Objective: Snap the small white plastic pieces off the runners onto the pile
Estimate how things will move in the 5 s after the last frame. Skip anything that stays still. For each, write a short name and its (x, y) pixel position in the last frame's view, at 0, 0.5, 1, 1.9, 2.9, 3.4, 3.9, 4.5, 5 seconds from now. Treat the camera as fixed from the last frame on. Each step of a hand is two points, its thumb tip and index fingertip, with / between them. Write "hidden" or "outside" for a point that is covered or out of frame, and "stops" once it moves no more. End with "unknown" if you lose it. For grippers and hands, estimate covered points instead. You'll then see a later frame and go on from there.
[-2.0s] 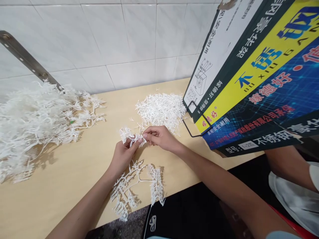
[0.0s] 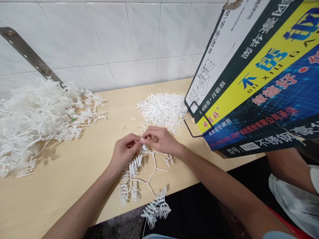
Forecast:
white branching plastic runner: (152, 174) (153, 175) (154, 177) (157, 179) (156, 182) (152, 177) (155, 179) (151, 177) (152, 177)
left hand: (145, 141)/(143, 144) (146, 141)/(145, 145) (147, 145)/(147, 149) (145, 140)/(142, 146) (143, 143)/(142, 150) (140, 139)/(140, 146) (146, 143)/(141, 150) (140, 143)/(142, 146) (140, 143)/(144, 145)
right hand: (143, 141)/(143, 140) (144, 140)/(143, 141) (147, 144)/(151, 148) (146, 136)/(143, 137) (143, 143)/(150, 149) (142, 143)/(144, 144) (143, 138)/(145, 140) (141, 143)/(138, 141) (142, 141)/(145, 143)

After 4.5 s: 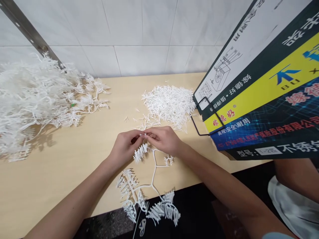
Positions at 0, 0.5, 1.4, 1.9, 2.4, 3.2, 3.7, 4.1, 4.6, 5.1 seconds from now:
left hand: (144, 137)/(146, 139) (144, 137)/(147, 139) (148, 139)/(143, 146) (147, 135)/(144, 139) (144, 138)/(147, 138) (141, 145)/(141, 148) (143, 146)/(143, 146) (148, 138)/(145, 141) (144, 132)/(140, 136) (146, 133)/(144, 138)
right hand: (146, 136)/(142, 134) (146, 134)/(149, 137) (147, 135)/(150, 140) (156, 120)/(154, 120) (146, 137)/(145, 138) (147, 142)/(150, 147) (149, 143)/(157, 147) (148, 136)/(156, 145) (162, 119)/(157, 116) (145, 134)/(146, 139)

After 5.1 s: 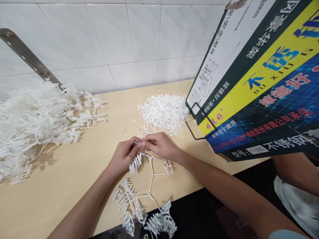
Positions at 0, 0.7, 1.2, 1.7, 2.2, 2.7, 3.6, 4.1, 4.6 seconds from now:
left hand: (142, 143)/(141, 148) (142, 142)/(141, 146) (140, 150)/(138, 155) (144, 144)/(139, 147) (143, 141)/(142, 140) (142, 143)/(143, 147) (141, 140)/(141, 145) (143, 143)/(140, 150) (140, 138)/(140, 142)
right hand: (142, 144)/(143, 149) (144, 141)/(144, 145) (164, 119)/(164, 127) (143, 139)/(141, 137) (146, 136)/(146, 142) (144, 140)/(145, 145) (141, 143)/(143, 139) (146, 139)/(150, 146) (142, 140)/(141, 138)

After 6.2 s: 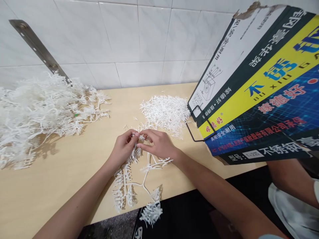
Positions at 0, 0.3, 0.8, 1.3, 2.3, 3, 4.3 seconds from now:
white branching plastic runner: (146, 175) (149, 173) (152, 173) (151, 173) (148, 181) (148, 179) (149, 183)
left hand: (140, 134)/(140, 138) (142, 134)/(141, 140) (144, 139)/(142, 143) (142, 135)/(140, 139) (145, 143)/(144, 137) (135, 130)/(141, 135) (145, 141)/(139, 149)
right hand: (138, 144)/(140, 135) (143, 137)/(141, 138) (144, 137)/(144, 145) (146, 133)/(142, 127) (141, 150)/(136, 148) (140, 143)/(139, 143) (146, 136)/(142, 131)

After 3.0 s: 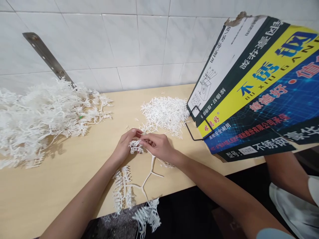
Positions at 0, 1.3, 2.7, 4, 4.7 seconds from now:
white branching plastic runner: (149, 175) (150, 179) (150, 179) (151, 179) (152, 184)
left hand: (137, 130)/(142, 135) (146, 140)/(141, 148) (146, 140)/(143, 150) (146, 140)/(142, 150) (143, 140)/(140, 153)
right hand: (141, 142)/(140, 142) (147, 135)/(143, 131) (145, 139)/(142, 140) (144, 141)/(144, 141) (148, 136)/(142, 131)

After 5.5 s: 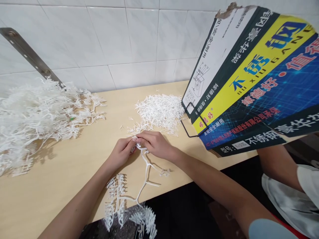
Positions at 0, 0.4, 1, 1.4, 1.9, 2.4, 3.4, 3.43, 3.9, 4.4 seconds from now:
white branching plastic runner: (146, 181) (147, 183) (142, 189) (141, 188) (140, 183) (144, 176) (153, 184) (153, 184) (152, 178) (151, 174)
left hand: (137, 138)/(133, 150) (138, 142)/(131, 153) (140, 148)/(131, 156) (138, 142)/(132, 153) (135, 137)/(139, 145) (139, 137)/(139, 136) (139, 146)/(133, 155) (139, 147)/(132, 156) (131, 134)/(132, 127) (134, 135)/(137, 129)
right hand: (138, 139)/(135, 140) (140, 143)/(140, 144) (142, 144)/(147, 149) (139, 143)/(135, 143) (144, 132)/(142, 130) (139, 140)/(141, 143) (140, 146)/(144, 150) (140, 147)/(144, 150) (140, 136)/(146, 140) (142, 132)/(146, 138)

